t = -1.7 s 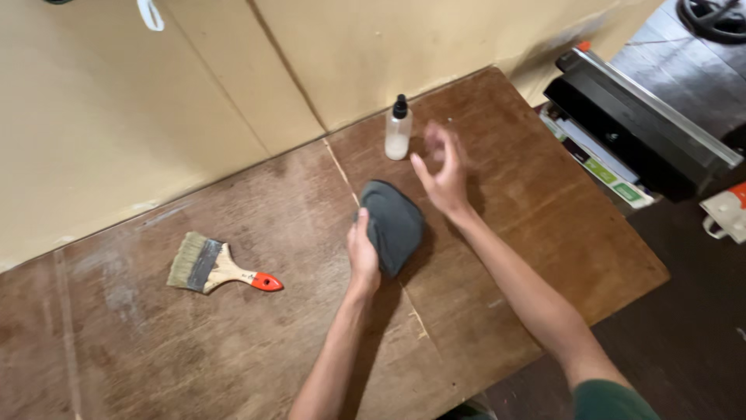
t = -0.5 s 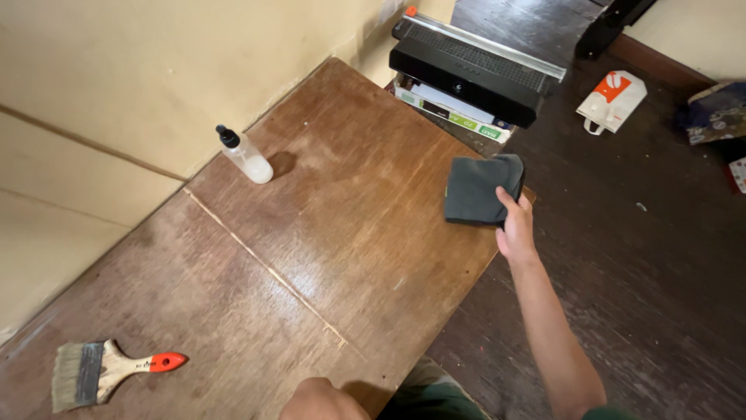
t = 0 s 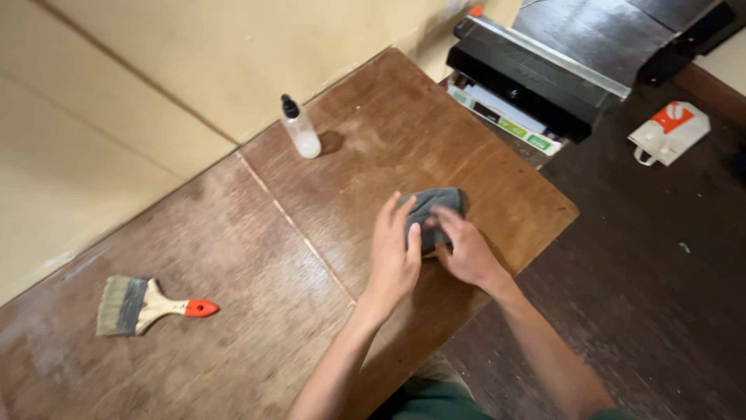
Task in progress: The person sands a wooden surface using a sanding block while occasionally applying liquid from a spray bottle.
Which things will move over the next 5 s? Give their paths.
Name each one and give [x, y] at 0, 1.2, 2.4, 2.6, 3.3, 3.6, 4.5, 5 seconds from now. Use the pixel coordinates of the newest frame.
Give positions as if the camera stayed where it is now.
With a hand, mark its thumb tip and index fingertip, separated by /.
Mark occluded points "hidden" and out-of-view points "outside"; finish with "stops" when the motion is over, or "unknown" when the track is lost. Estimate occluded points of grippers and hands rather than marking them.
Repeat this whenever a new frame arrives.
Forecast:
dark gray folded cloth: [434, 218] [432, 150] [401, 205] [387, 176] [389, 211] [401, 267] [360, 164] [360, 124]
left hand: [414, 227]/[409, 198] [425, 151]/[421, 126] [389, 217]/[381, 187] [380, 185]/[372, 156] [383, 222]/[373, 197] [393, 289]/[381, 255] [354, 175]/[343, 148] [360, 128]/[349, 109]
right hand: [439, 242]/[428, 215] [432, 138]/[439, 111] [394, 205]/[392, 175] [384, 171]/[381, 143] [385, 218]/[380, 188] [396, 276]/[390, 241] [357, 163]/[364, 130] [361, 119]/[366, 88]

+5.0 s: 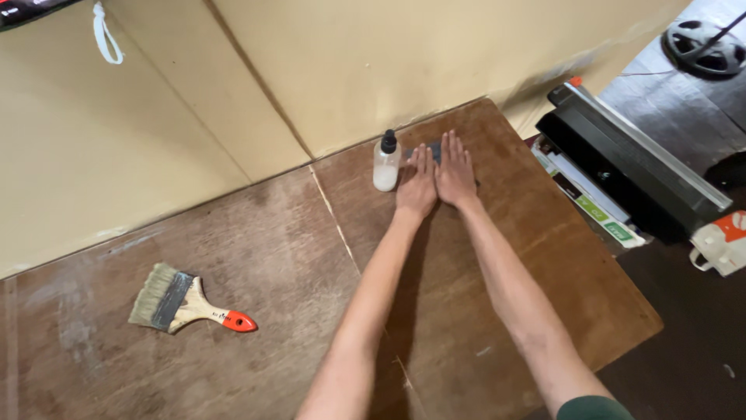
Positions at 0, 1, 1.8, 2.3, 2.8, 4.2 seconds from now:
dark gray folded cloth: [434, 167] [448, 240] [445, 264] [435, 203] [430, 284] [379, 220]
left hand: [433, 171]/[427, 149] [444, 255]/[440, 227] [437, 273]/[434, 243] [429, 210]/[426, 184] [422, 297]/[416, 267] [373, 227]/[367, 200]
right hand: [436, 162]/[449, 133] [451, 243]/[461, 213] [443, 264]/[453, 230] [434, 202]/[443, 172] [426, 289]/[434, 251] [376, 216]/[379, 188]

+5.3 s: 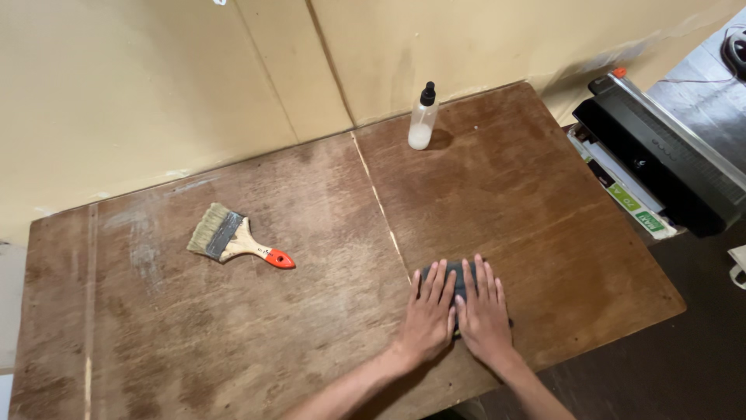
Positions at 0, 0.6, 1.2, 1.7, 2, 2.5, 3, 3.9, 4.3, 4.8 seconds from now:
dark gray folded cloth: [458, 293] [478, 183] [478, 227] [481, 278] [491, 229] [498, 159] [516, 244] [559, 204] [569, 170] [555, 193]
left hand: [455, 307]/[451, 271] [472, 193]/[470, 164] [472, 236]/[468, 205] [477, 294]/[476, 256] [486, 238]/[484, 207] [497, 166]/[497, 139] [511, 257]/[509, 224] [552, 210]/[558, 183] [564, 175]/[570, 150] [552, 199]/[550, 174]
right hand: [459, 296]/[468, 262] [477, 182]/[486, 155] [478, 227]/[488, 198] [483, 279]/[496, 247] [491, 227]/[504, 198] [504, 155]/[514, 131] [518, 248]/[534, 217] [563, 200]/[580, 178] [574, 165]/[592, 147] [558, 192]/[574, 164]

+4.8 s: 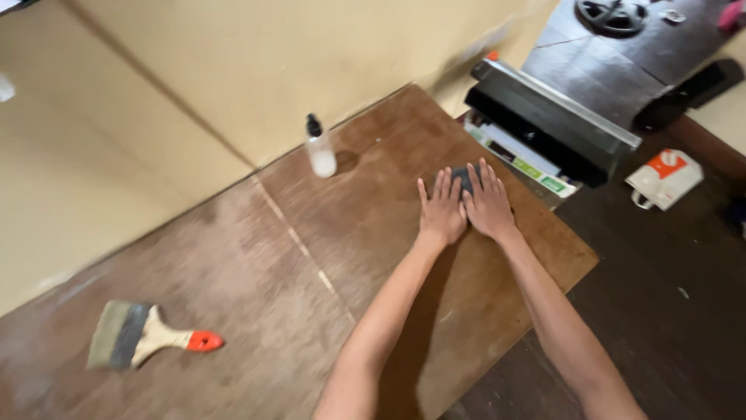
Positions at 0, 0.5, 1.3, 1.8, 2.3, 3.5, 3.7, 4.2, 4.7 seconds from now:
dark gray folded cloth: [464, 195] [412, 333] [340, 238] [327, 223] [343, 319] [337, 230] [343, 242] [382, 290] [386, 281]
left hand: [463, 202]/[455, 178] [411, 355]/[397, 319] [333, 250]/[322, 223] [322, 237]/[309, 210] [343, 341]/[323, 308] [334, 244]/[317, 218] [344, 258]/[325, 231] [362, 277]/[348, 268] [379, 268]/[375, 258]
right hand: [466, 193]/[472, 164] [412, 337]/[413, 298] [333, 234]/[333, 204] [321, 223]/[323, 193] [343, 322]/[339, 285] [335, 233]/[342, 196] [347, 247]/[350, 212] [384, 296]/[390, 254] [396, 274]/[404, 231]

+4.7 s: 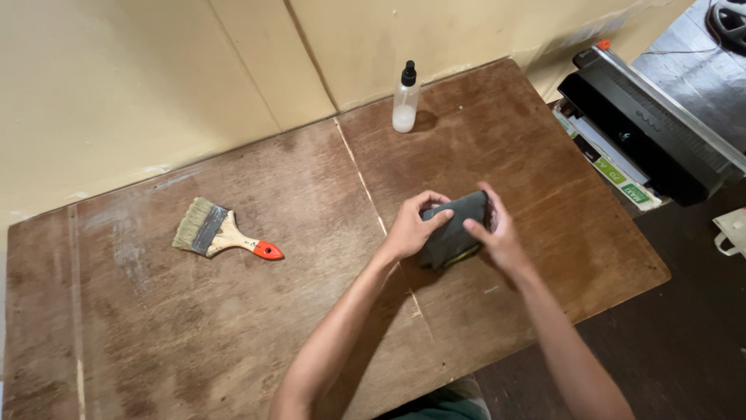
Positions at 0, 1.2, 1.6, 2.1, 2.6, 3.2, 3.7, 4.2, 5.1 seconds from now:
dark gray folded cloth: [453, 229] [464, 221] [451, 173] [433, 107] [441, 189] [453, 223] [422, 123] [419, 116] [499, 232]
clear spray bottle with black nozzle: [406, 100] [406, 100] [406, 91] [358, 148] [364, 173] [384, 177] [387, 180] [387, 178] [400, 177]
left hand: [452, 213]/[449, 205] [414, 166]/[397, 148] [419, 101]/[390, 73] [375, 146]/[355, 137] [382, 171]/[352, 151] [403, 173]/[378, 162] [406, 178]/[380, 162] [406, 176]/[382, 160] [421, 177]/[399, 161]
right hand: [466, 224]/[480, 188] [434, 232]/[456, 192] [424, 176]/[444, 142] [412, 108]/[442, 77] [419, 209]/[426, 170] [427, 236]/[439, 199] [400, 130]/[413, 102] [399, 127]/[409, 97] [472, 238]/[491, 204]

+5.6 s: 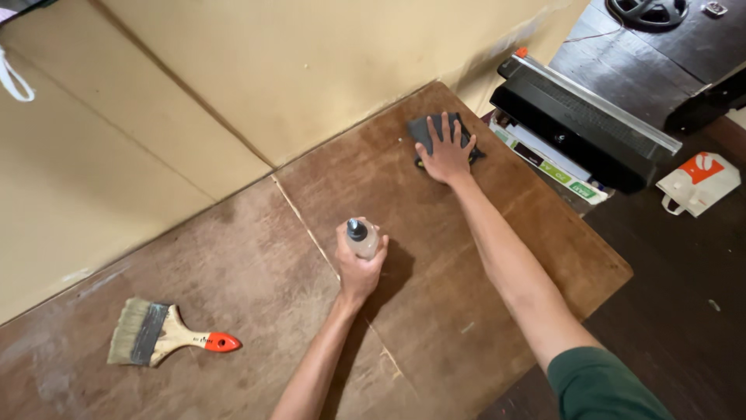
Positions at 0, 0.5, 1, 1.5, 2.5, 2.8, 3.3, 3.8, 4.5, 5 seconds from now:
dark gray folded cloth: [442, 140] [437, 149] [427, 254] [422, 276] [422, 276] [420, 276] [420, 276] [423, 276] [379, 198] [351, 154]
clear spray bottle with black nozzle: [362, 239] [359, 243] [333, 251] [309, 247] [325, 212] [307, 204] [306, 212] [356, 210] [322, 234] [323, 233]
left hand: [386, 237]/[362, 220] [376, 235]/[335, 214] [353, 238]/[310, 226] [329, 240]/[297, 226] [342, 198]/[340, 165] [334, 176]/[328, 157] [323, 183]/[331, 162] [383, 190]/[396, 163] [341, 218]/[309, 206] [341, 220]/[309, 209]
right hand: [418, 146]/[431, 118] [415, 158]/[425, 129] [406, 278]/[409, 237] [401, 299]/[402, 256] [399, 299]/[400, 256] [398, 300]/[400, 256] [398, 299]/[400, 255] [400, 297]/[402, 255] [358, 215]/[360, 180] [332, 165]/[336, 136]

